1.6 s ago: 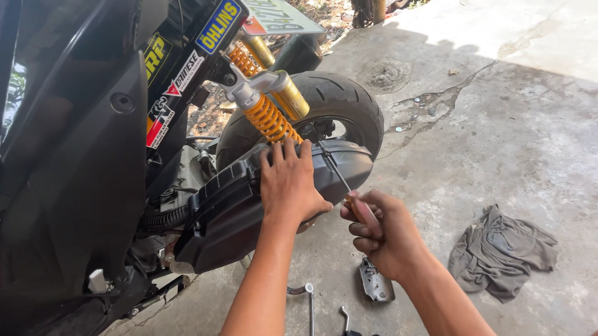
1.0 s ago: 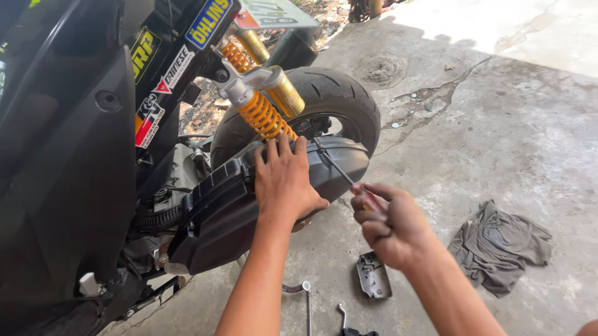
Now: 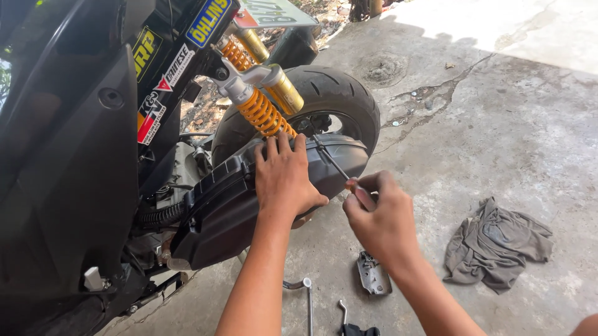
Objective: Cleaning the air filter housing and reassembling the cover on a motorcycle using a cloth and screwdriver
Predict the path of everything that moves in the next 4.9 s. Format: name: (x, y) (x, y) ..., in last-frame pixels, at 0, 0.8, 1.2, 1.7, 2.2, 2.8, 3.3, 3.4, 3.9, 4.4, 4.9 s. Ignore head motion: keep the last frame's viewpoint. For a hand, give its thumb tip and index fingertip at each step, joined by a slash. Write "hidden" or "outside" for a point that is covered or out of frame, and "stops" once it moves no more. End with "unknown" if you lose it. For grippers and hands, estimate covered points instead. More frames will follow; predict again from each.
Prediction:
right hand: (349, 199)/(359, 189) (348, 197)/(354, 189) (344, 186)/(351, 189) (351, 187)/(356, 189) (357, 181)/(350, 187) (349, 187)/(348, 193) (344, 191)/(352, 192) (346, 190)/(354, 192) (354, 183)/(351, 187) (355, 183)/(348, 184) (351, 189)/(356, 183)

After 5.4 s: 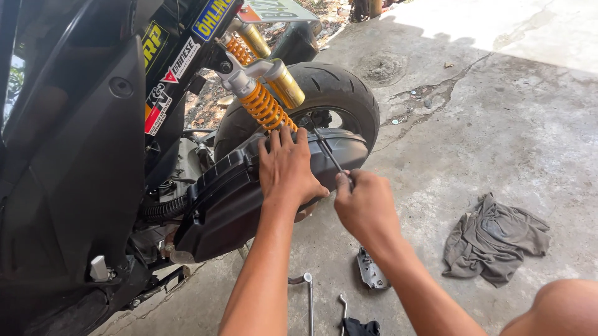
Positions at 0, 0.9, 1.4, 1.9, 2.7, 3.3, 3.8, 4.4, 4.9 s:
red-handled screwdriver: (343, 173) (346, 169) (348, 170) (335, 193) (247, 245) (249, 200) (243, 197) (241, 187) (248, 194)
left hand: (321, 192)/(301, 138) (320, 192)/(301, 136) (321, 192)/(302, 137) (308, 263)/(302, 223) (238, 293)/(239, 248) (253, 303)/(250, 242) (243, 292)/(251, 246) (253, 280)/(264, 263) (254, 262)/(269, 252)
right hand: (345, 175)/(341, 187) (345, 170)/(348, 166) (355, 164)/(348, 168) (339, 202)/(338, 202) (262, 276)/(253, 241) (257, 224)/(251, 195) (254, 229)/(245, 192) (255, 216)/(248, 180) (245, 202)/(240, 194)

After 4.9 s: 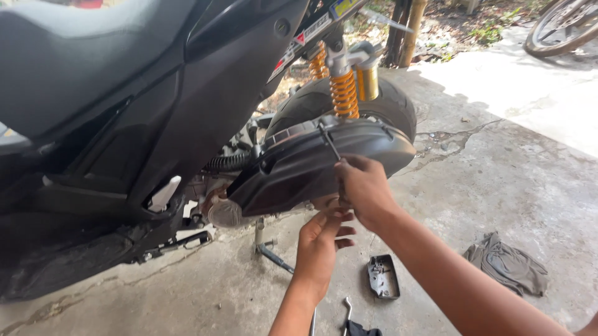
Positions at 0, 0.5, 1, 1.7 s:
left hand: (336, 216)/(350, 211) (333, 198)/(310, 131) (331, 191)/(312, 130) (332, 188)/(314, 132)
right hand: (339, 165)/(330, 162) (340, 202)/(336, 169) (341, 179)/(348, 178) (341, 186)/(348, 177)

